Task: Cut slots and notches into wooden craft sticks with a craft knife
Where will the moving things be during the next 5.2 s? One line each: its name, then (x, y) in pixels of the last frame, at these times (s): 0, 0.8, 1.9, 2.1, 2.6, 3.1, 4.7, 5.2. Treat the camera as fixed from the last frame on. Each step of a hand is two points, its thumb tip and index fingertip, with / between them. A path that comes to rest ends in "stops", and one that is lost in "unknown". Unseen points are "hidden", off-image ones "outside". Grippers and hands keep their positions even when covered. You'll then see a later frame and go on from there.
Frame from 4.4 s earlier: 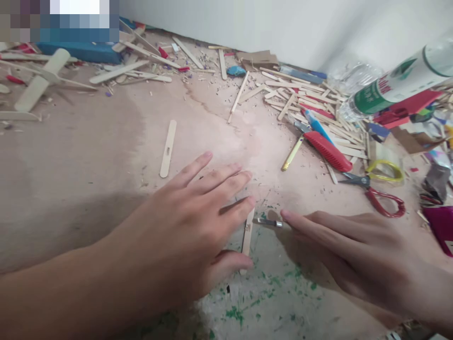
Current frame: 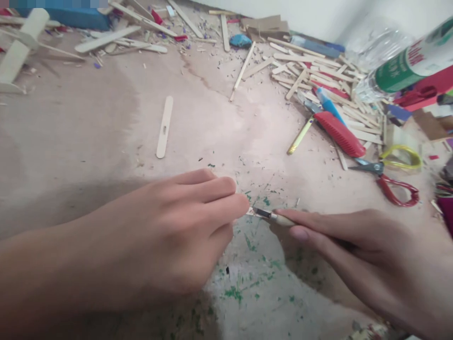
wooden craft stick: (252, 212) (251, 212) (237, 170) (233, 168) (234, 166) (235, 156) (234, 182) (235, 183)
craft knife with long pale handle: (285, 221) (285, 212) (274, 153) (272, 158) (263, 169) (260, 176) (263, 178) (259, 177)
left hand: (232, 217)/(210, 245) (230, 216)/(212, 242) (219, 190)/(203, 211) (219, 179)/(208, 213) (219, 172)/(211, 207) (224, 184)/(240, 182) (236, 199)/(239, 153) (239, 198)/(238, 153)
right hand: (292, 228)/(262, 224) (290, 220)/(265, 216) (284, 156)/(263, 149) (280, 161)/(258, 157) (269, 173)/(255, 166) (269, 180)/(252, 174) (271, 181)/(257, 173) (275, 185)/(254, 177)

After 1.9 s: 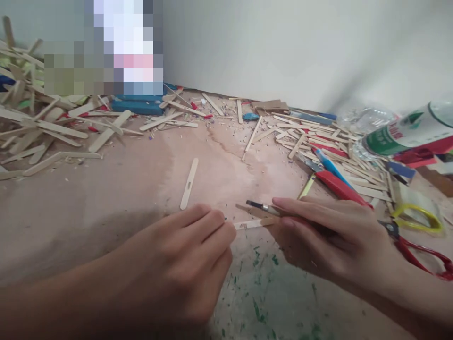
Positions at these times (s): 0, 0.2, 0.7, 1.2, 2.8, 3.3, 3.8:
wooden craft stick: (244, 226) (241, 224) (242, 223) (243, 211) (241, 234) stops
craft knife with long pale handle: (277, 212) (276, 217) (268, 225) (265, 232) (269, 232) (265, 234) hidden
left hand: (227, 247)/(211, 265) (228, 238)/(215, 268) (229, 232)/(219, 263) (232, 240)/(247, 237) (243, 253)/(246, 204) (245, 252)/(246, 204) (247, 246)/(247, 203)
right hand: (287, 215)/(267, 208) (283, 220)/(263, 214) (273, 230)/(260, 221) (274, 238)/(258, 229) (276, 236)/(263, 228) (279, 245)/(260, 234) unknown

